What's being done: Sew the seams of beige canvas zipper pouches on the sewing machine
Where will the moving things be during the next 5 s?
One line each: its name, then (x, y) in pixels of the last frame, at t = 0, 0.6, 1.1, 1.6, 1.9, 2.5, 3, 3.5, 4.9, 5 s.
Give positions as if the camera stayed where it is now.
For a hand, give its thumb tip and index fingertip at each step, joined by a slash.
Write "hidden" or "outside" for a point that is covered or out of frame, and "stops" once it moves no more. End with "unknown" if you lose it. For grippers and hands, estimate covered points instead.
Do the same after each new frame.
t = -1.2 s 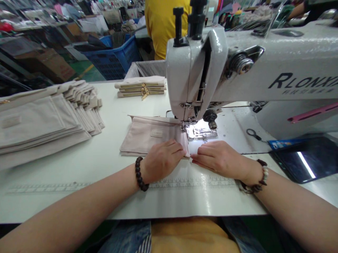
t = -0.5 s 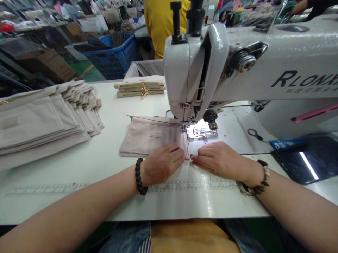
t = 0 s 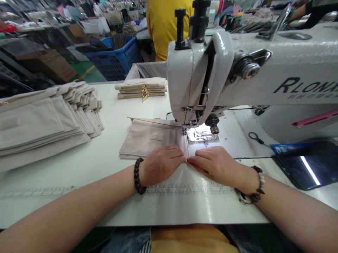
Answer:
beige canvas zipper pouch: (155, 140) (155, 137) (155, 125) (156, 120) (156, 121) (158, 174) (164, 175) (162, 174) (163, 178) (170, 172)
left hand: (185, 161)/(186, 161) (183, 161)/(186, 159) (180, 146)/(184, 144) (180, 136)/(184, 136) (180, 135)/(183, 135) (176, 157)/(182, 146) (184, 174)/(185, 156) (159, 191)/(172, 182) (183, 210)/(197, 201) (194, 216)/(206, 207)
right hand: (191, 164)/(189, 162) (193, 166)/(191, 164) (190, 152)/(187, 148) (189, 151)/(188, 150) (188, 150)/(189, 150) (192, 151)/(193, 151) (194, 159)/(195, 159) (188, 229)/(183, 207) (192, 231)/(184, 220) (193, 232)/(186, 226)

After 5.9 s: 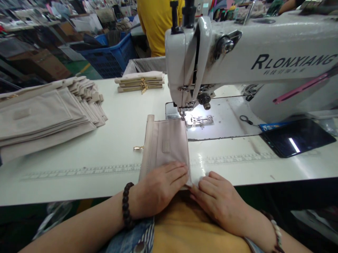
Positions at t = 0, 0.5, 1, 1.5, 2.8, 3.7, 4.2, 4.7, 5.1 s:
beige canvas zipper pouch: (166, 150) (166, 151) (166, 152) (166, 151) (165, 150) (165, 139) (165, 124) (164, 114) (163, 108)
left hand: (182, 184)/(190, 178) (184, 189)/(187, 182) (185, 188)/(184, 186) (185, 190)/(184, 187) (185, 192)/(186, 188) (185, 173)/(183, 175) (183, 151)/(181, 153) (181, 133)/(181, 135) (178, 126)/(180, 125)
right hand: (194, 193)/(194, 197) (197, 195)/(193, 196) (196, 190)/(196, 199) (196, 192)/(193, 195) (199, 193)/(189, 186) (194, 168)/(192, 178) (194, 152)/(188, 155) (191, 137)/(185, 136) (188, 132)/(184, 129)

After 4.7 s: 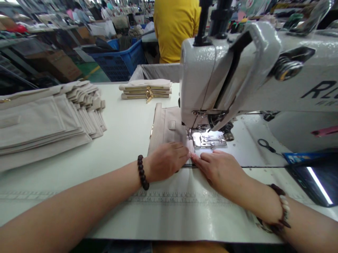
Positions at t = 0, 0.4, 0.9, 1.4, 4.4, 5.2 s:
beige canvas zipper pouch: (170, 131) (170, 123) (169, 119) (169, 118) (160, 165) (160, 165)
left hand: (189, 159)/(189, 158) (186, 146)/(188, 144) (185, 140)/(188, 139) (186, 139)/(188, 138) (190, 182)/(198, 168) (193, 185)/(197, 176)
right hand: (201, 163)/(193, 159) (197, 155)/(192, 150) stops

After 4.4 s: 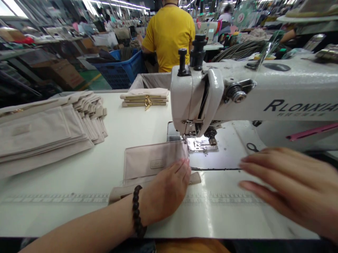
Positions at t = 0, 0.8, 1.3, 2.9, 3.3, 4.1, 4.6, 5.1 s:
beige canvas zipper pouch: (156, 169) (155, 167) (157, 162) (159, 141) (160, 143) (160, 139) (161, 137) (160, 136)
left hand: (183, 184)/(191, 170) (184, 184)/(189, 178) (184, 176)/(188, 173) (180, 157)/(185, 153) (179, 159)/(185, 155) (180, 155)/(185, 152) (180, 151)/(184, 148) (180, 150)/(184, 149)

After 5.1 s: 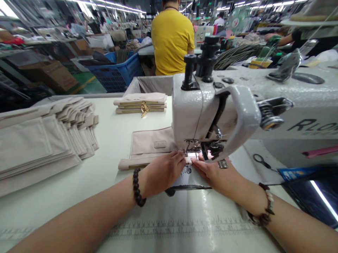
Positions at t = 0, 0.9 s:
right hand: (198, 164)/(191, 163) (201, 173)/(193, 168)

